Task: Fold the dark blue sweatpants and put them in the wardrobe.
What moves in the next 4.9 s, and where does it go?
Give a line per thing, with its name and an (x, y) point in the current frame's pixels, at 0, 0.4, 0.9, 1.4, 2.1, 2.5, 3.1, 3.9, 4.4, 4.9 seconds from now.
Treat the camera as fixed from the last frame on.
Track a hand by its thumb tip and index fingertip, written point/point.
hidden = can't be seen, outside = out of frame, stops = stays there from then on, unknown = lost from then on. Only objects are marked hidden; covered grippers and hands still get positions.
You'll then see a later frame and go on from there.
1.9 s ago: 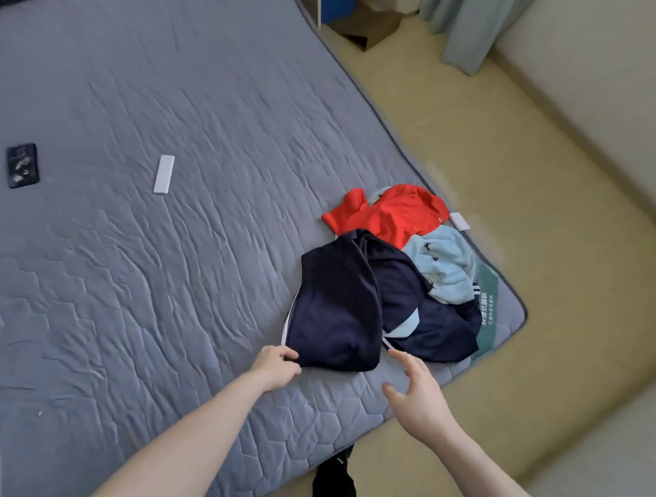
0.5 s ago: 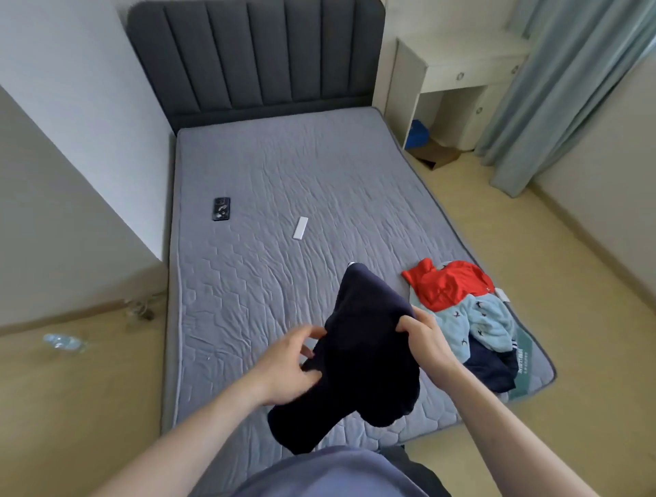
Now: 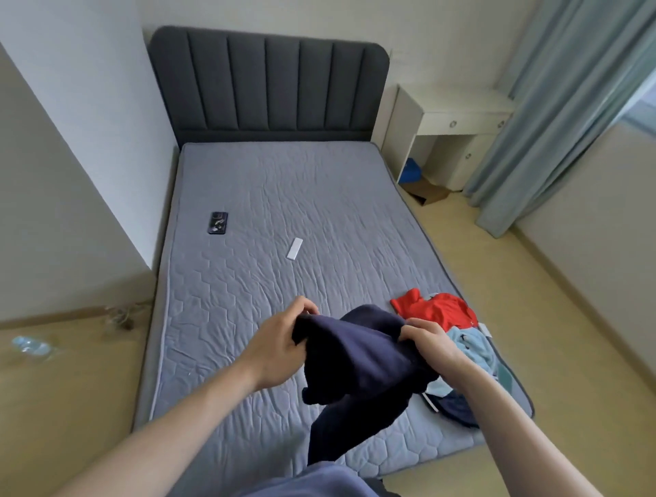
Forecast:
dark blue sweatpants with white stripes: (359, 369) (311, 390) (316, 389) (309, 389) (308, 381) (300, 221) (289, 143) (298, 366) (293, 380) (293, 379)
left hand: (313, 333)/(318, 324) (333, 314)/(316, 325) (304, 301)/(280, 314) (244, 306)/(262, 303) (259, 322)/(256, 330) (241, 60)/(224, 86) (243, 69)/(219, 97) (271, 431)/(261, 434) (266, 477)/(260, 469) (275, 472)/(255, 480)
right hand: (398, 338)/(400, 341) (336, 371)/(342, 335) (350, 359)/(356, 363) (338, 357)/(348, 347) (358, 331)/(381, 339) (376, 106)/(383, 126) (378, 112)/(372, 113) (343, 423)/(336, 423) (338, 461)/(335, 452) (326, 455)/(326, 434)

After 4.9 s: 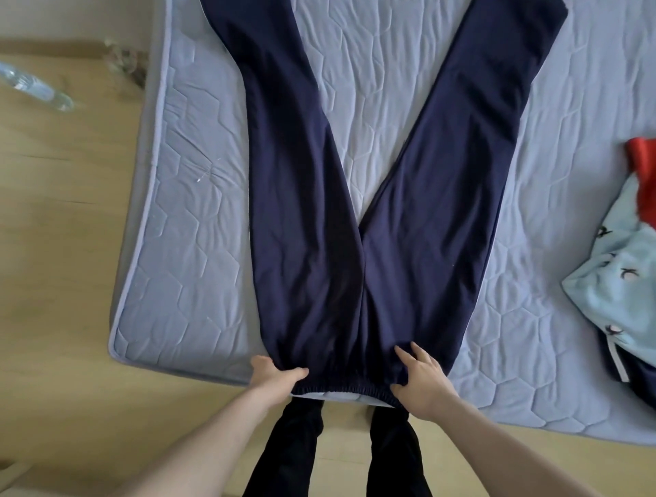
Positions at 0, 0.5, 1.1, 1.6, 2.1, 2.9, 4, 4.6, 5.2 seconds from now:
dark blue sweatpants with white stripes: (367, 241) (374, 244) (433, 221) (424, 225) (420, 218) (451, 197) (438, 170) (435, 185) (428, 215)
left hand: (306, 371)/(277, 365) (321, 348)/(298, 319) (455, 364)/(465, 315) (437, 366)/(460, 355) (355, 189)/(320, 188) (467, 141)/(471, 125) (358, 182)/(336, 133) (365, 184)/(336, 130) (364, 198)/(341, 160)
right hand: (392, 380)/(399, 342) (410, 372)/(412, 337) (481, 355)/(481, 331) (478, 340)/(472, 322) (411, 294)/(418, 274) (482, 300)/(478, 296) (494, 40)/(516, 3) (482, 115)/(514, 84) (450, 261)/(468, 261)

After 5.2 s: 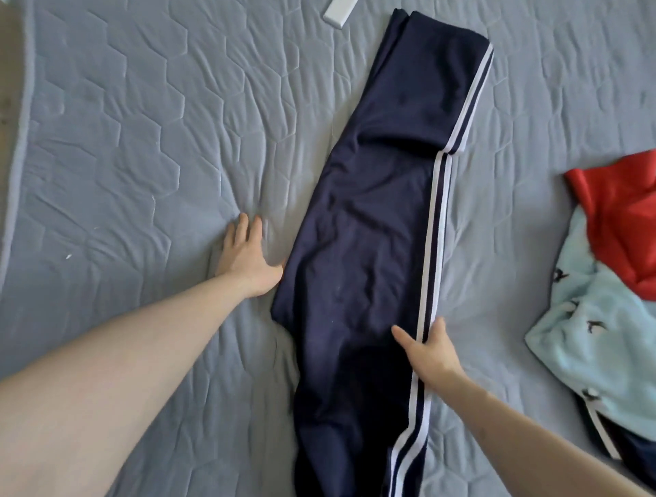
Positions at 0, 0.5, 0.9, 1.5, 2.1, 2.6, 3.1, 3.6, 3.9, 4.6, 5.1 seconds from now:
dark blue sweatpants with white stripes: (364, 272) (368, 281) (365, 319) (406, 266) (381, 246) (379, 285) (376, 473) (406, 375) (405, 324) (392, 289) (391, 368)
left hand: (286, 260)/(254, 216) (335, 470)/(325, 462) outside (348, 308)/(350, 315) (312, 324)/(272, 304) (308, 382)/(278, 375) outside (298, 337)/(311, 363) (304, 205)/(333, 235) (356, 315)/(332, 311) (374, 426)/(356, 432)
right hand: (395, 328)/(417, 324) (378, 462)/(382, 462) outside (462, 357)/(453, 364) (410, 340)/(448, 338) (427, 420)/(425, 418) outside (546, 415)/(515, 415) (555, 297)/(517, 311) (404, 367)/(403, 401) (446, 384)/(468, 381)

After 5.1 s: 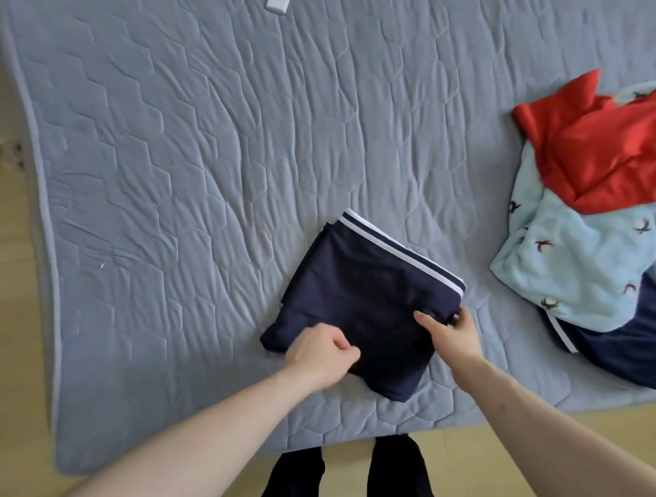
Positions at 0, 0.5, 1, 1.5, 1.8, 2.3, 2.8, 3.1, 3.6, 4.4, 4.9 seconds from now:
dark blue sweatpants with white stripes: (369, 307) (388, 320) hidden hidden hidden hidden hidden hidden hidden hidden hidden
left hand: (358, 352)/(346, 358) (340, 299)/(333, 292) unknown

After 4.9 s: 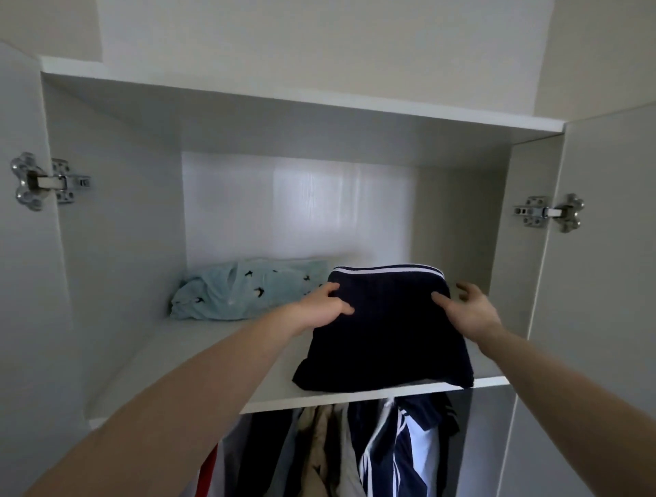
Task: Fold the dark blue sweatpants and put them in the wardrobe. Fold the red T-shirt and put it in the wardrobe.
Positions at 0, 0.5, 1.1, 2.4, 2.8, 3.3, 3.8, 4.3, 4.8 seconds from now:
dark blue sweatpants with white stripes: (387, 328) (387, 331) (388, 305) (369, 291) (366, 295) (366, 295) hidden hidden hidden
left hand: (350, 311)/(339, 286) (367, 362)/(359, 337) (324, 321)/(312, 299) (324, 322)/(312, 298) (319, 326)/(318, 310) (381, 404)/(404, 379) unknown
right hand: (429, 293)/(452, 286) (379, 353)/(390, 335) (383, 319)/(389, 309) (366, 310)/(374, 298) (357, 338)/(370, 321) (442, 446)/(458, 404) unknown

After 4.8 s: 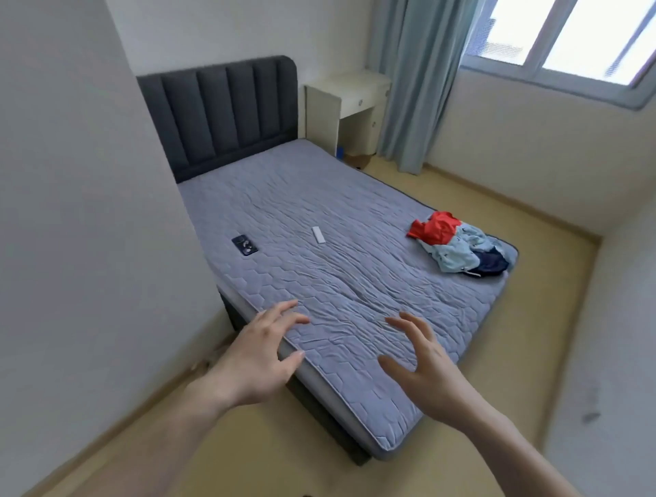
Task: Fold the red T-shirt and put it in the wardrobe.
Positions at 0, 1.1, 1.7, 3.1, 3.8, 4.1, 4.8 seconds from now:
red T-shirt: (436, 227) (436, 227) (436, 227) (448, 223) (435, 274) (431, 302) (432, 318)
left hand: (303, 352)/(310, 319) (496, 246)/(490, 233) (481, 210)/(474, 204) (449, 243)/(433, 233) (440, 281)/(434, 277) (434, 308)/(426, 310) (450, 329)/(456, 320)
right hand: (379, 355)/(384, 316) (550, 242)/(542, 228) (517, 217)/(510, 212) (463, 215)/(459, 211) (462, 262)/(455, 257) (461, 294)/(453, 293) (441, 311)/(418, 306)

